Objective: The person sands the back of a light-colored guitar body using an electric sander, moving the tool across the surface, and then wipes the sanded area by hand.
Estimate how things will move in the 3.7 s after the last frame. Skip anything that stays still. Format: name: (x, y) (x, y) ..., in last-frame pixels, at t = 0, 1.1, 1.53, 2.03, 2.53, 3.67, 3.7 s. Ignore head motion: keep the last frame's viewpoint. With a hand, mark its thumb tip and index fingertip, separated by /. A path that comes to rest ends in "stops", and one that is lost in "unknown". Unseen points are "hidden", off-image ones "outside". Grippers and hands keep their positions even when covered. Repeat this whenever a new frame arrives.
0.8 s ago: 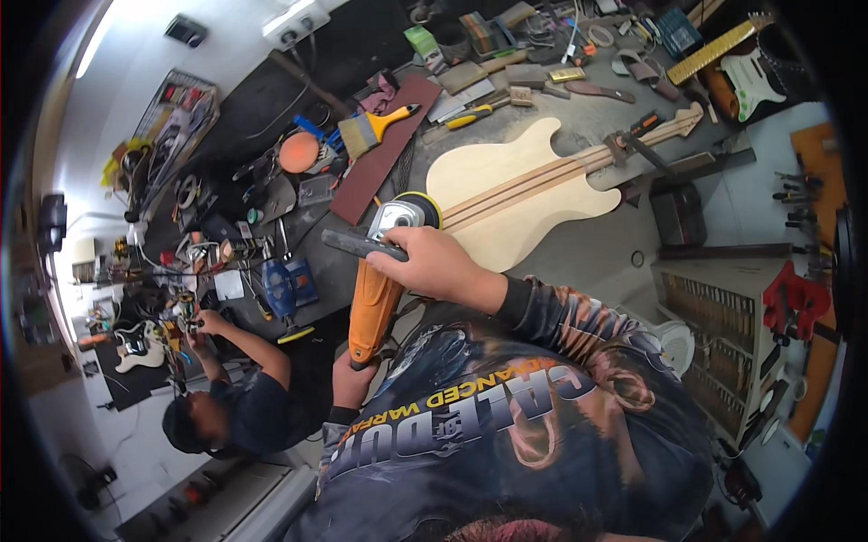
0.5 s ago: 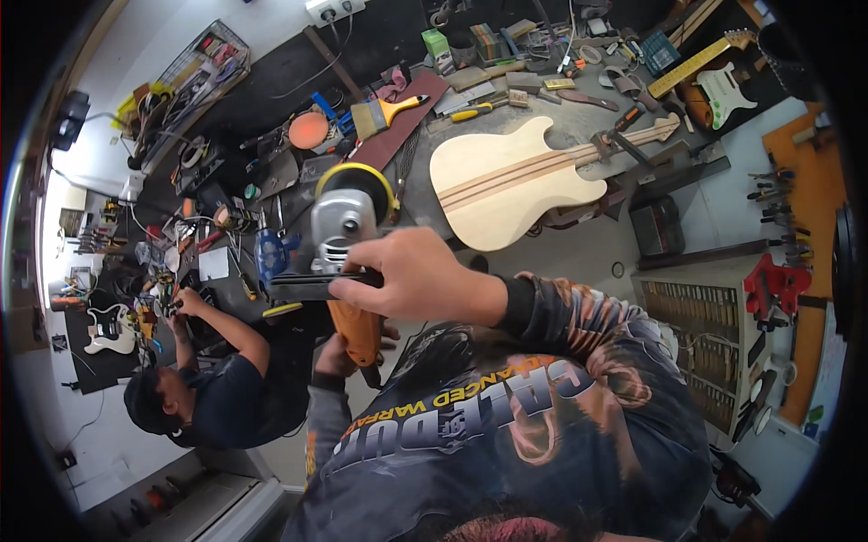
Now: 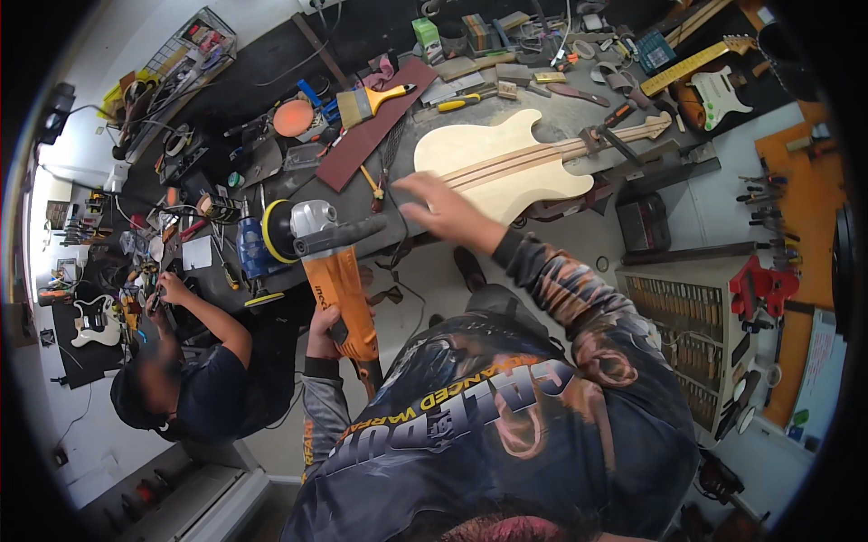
orange electric sander: (332, 274) (320, 225) (319, 218) (327, 215) stops
left hand: (334, 305)/(352, 280) (341, 230)/(310, 237) (341, 222)/(310, 230) (354, 238)/(316, 236) (493, 159)/(480, 131) (491, 153)/(464, 135) (488, 147)/(459, 133)
right hand: (411, 204)/(411, 182) (481, 188)/(481, 156) (478, 146)/(479, 119) (558, 194)/(566, 169) (619, 337)/(622, 321) (654, 283)/(651, 284) (655, 281)/(652, 282)

